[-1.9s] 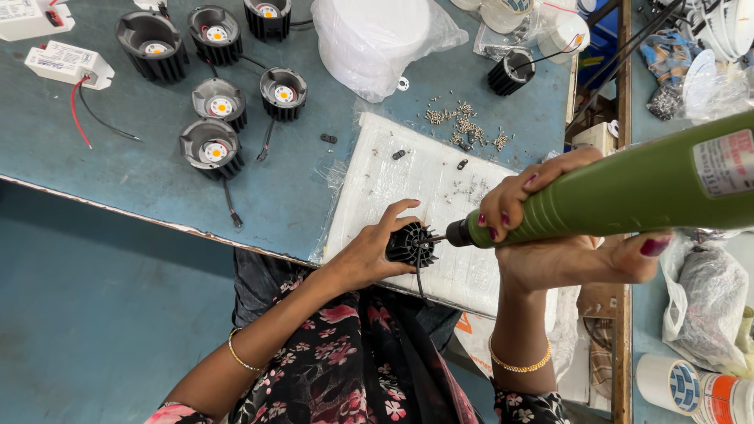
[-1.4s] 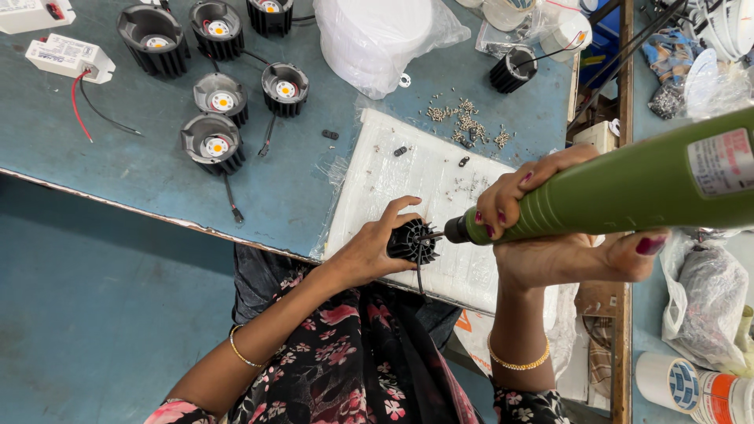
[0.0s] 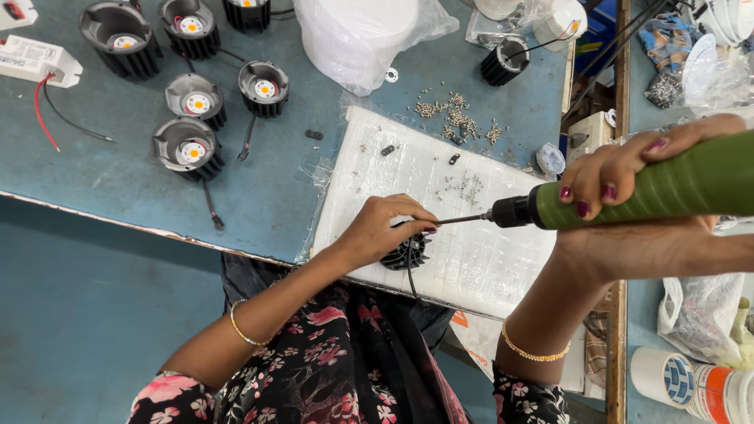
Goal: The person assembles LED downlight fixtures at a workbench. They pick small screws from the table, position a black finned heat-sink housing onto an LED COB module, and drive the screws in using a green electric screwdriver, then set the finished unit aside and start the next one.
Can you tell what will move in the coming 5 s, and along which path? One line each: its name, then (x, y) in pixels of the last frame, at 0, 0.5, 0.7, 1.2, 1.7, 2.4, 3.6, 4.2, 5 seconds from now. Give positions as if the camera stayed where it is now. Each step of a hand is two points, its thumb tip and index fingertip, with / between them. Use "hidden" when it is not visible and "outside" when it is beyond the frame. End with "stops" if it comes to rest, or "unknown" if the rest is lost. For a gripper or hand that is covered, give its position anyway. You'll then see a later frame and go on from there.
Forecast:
green electric screwdriver: (636, 192) (672, 204) (694, 209) (734, 206) (740, 207) (734, 215) (626, 225) (622, 223) (594, 206)
left hand: (428, 228)/(432, 222) (432, 132)/(431, 131) (449, 120)/(450, 120) (476, 133)/(475, 133) (483, 141)/(481, 139) (506, 150)/(503, 142) (419, 244)/(428, 218) (412, 243)/(423, 216) (397, 280)/(402, 205)
right hand: outside/(647, 178) outside/(678, 199) outside/(666, 216) outside/(655, 210) outside/(650, 208) outside/(650, 219) outside/(675, 205) (749, 298)/(617, 207) (669, 289)/(553, 205)

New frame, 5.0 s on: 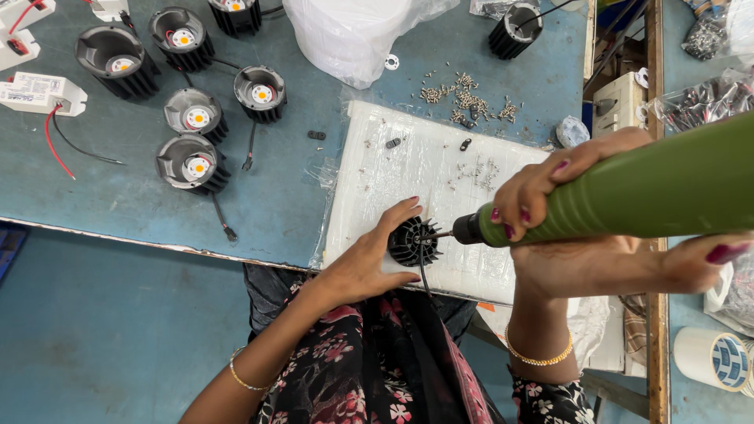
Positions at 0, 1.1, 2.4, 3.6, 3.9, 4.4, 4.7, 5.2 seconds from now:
green electric screwdriver: (619, 192) (639, 193) (662, 188) (674, 187) stops
black finned heat-sink housing: (413, 241) (415, 239) (416, 238) outside stops
black finned heat-sink housing: (515, 32) (515, 32) (515, 32) (515, 32) (509, 35) (526, 39) (429, 216) (398, 228)
square LED chip with wire: hidden hidden hidden hidden hidden hidden (528, 110) (381, 162)
left hand: (415, 275)/(414, 198) (422, 269)/(406, 203) (421, 267)/(406, 207) outside (517, 56)/outside (542, 56)/(524, 24) (435, 249)/(451, 194) (412, 245)/(416, 202)
right hand: (710, 286)/(573, 190) outside/(628, 169) outside/(661, 176) (478, 256)/(490, 247) (471, 262)/(478, 254) (477, 252)/(481, 246) (478, 262)/(479, 257) (372, 314)/(368, 312)

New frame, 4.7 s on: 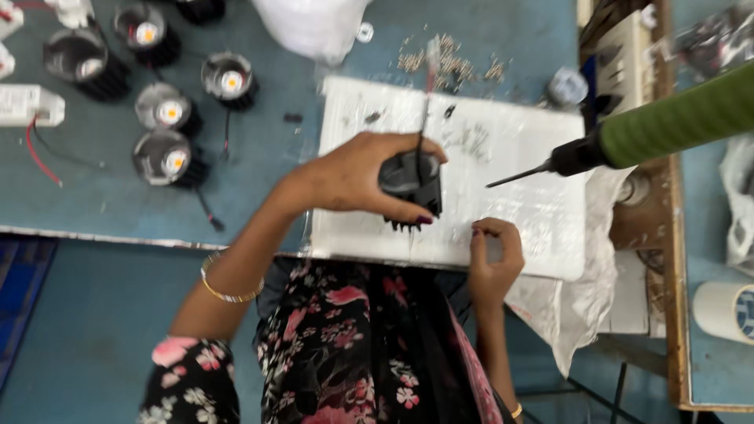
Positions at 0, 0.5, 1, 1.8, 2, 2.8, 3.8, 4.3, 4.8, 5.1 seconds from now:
black finned heat-sink housing: (411, 188) (386, 205) (411, 208) (406, 191) (403, 195) (397, 202) (425, 256) (426, 263) (425, 259) (429, 256)
square LED chip with wire: (434, 49) (352, 113) (349, 112) (356, 74) (343, 102) (357, 100) (436, 260) hidden hidden hidden
left hand: (420, 222)/(435, 164) (403, 221)/(405, 177) (424, 238)/(430, 163) (416, 196)/(388, 136) (401, 195)/(391, 152) (406, 212)/(410, 171) (431, 296)/(438, 225) (430, 304)/(444, 233) (428, 299)/(444, 231) (433, 296)/(448, 230)
right hand: (476, 233)/(477, 228) (380, 294)/(376, 292) (440, 240)/(454, 217) (439, 208)/(446, 200) (436, 212)/(446, 211) (425, 238)/(417, 240) (443, 287)/(440, 249) (448, 279)/(431, 264) (453, 277)/(430, 263) (453, 274)/(445, 251)

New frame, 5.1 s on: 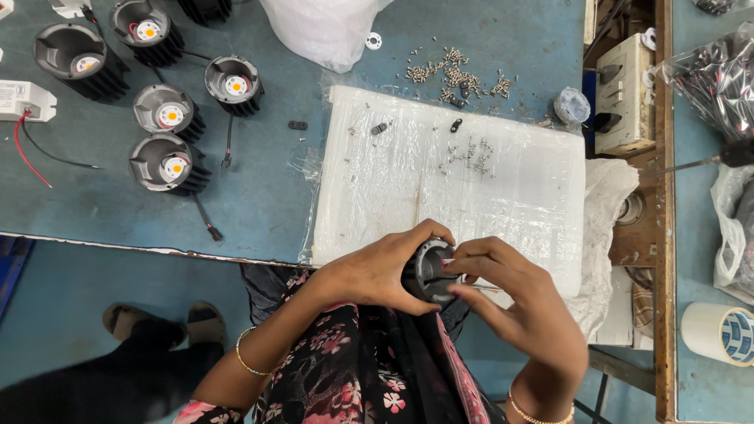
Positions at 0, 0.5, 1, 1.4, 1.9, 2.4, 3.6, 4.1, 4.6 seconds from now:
black finned heat-sink housing: (431, 272) (436, 229) (433, 224) (419, 222) stops
white round LED holder ring: (373, 41) (373, 41) (373, 41) (373, 41) (373, 41) (373, 41) (373, 41) (371, 43) (449, 122)
square LED chip with wire: hidden (454, 226) (450, 215) (440, 209) (438, 209) (436, 203) (427, 211) (428, 205) (431, 204)
left hand: (433, 312)/(450, 245) (430, 266)/(455, 201) (422, 259)/(441, 187) (424, 234)/(429, 205) (431, 220)/(433, 204) (429, 216)/(435, 194) (411, 223)/(417, 217) (416, 215)/(418, 212) (420, 213)/(422, 210)
right hand: (455, 292)/(448, 268) (462, 234)/(463, 212) (460, 224)/(465, 205) (446, 216)/(446, 204) (436, 222)/(440, 202) (438, 214)/(436, 201) (451, 177)/(439, 168) (368, 54)/(372, 42) (448, 142)/(440, 133)

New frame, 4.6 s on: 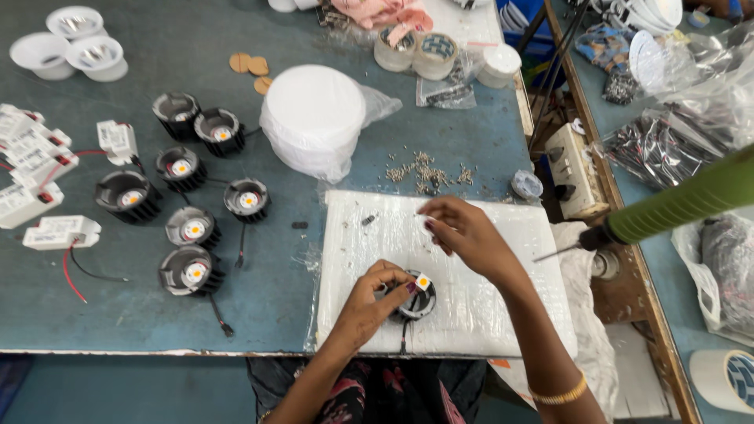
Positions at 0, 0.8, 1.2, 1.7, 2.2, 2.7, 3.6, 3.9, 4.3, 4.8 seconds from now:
white round LED holder ring: (423, 211) (432, 287) (431, 285) (429, 287) (425, 287) (425, 286) (425, 280) (422, 282) (429, 285) (430, 284)
right hand: (428, 225)/(421, 219) (435, 286)/(429, 278) (434, 285)/(429, 277) (435, 285)/(429, 277) (434, 296)/(426, 285) (433, 295)/(429, 290) (432, 289)/(431, 285) (429, 291)/(427, 284) (433, 290)/(433, 288) (437, 295)/(436, 288)

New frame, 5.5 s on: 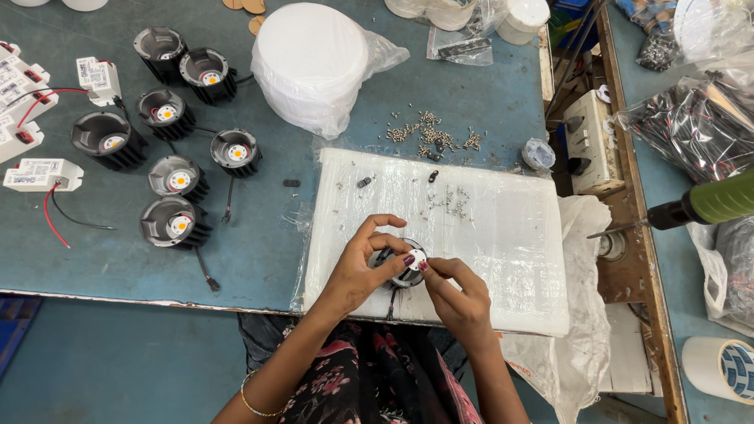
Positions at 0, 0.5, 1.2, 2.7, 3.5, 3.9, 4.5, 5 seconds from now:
thin paste applicator stick: hidden hidden hidden hidden (544, 155) (544, 157) (448, 250) (421, 259)
left hand: (408, 263)/(404, 225) (413, 265)/(408, 233) (411, 264)/(414, 251) (406, 260)/(408, 254) (406, 262)/(408, 254) (407, 261)/(409, 253) (407, 252)/(387, 208) (406, 253)/(388, 212)
right hand: (425, 269)/(423, 262) (426, 268)/(425, 254) (427, 265)/(425, 256) (545, 150)/(544, 148) (561, 156)/(553, 153) (563, 160)/(556, 154) (471, 268)/(467, 257) (433, 281)/(434, 271)

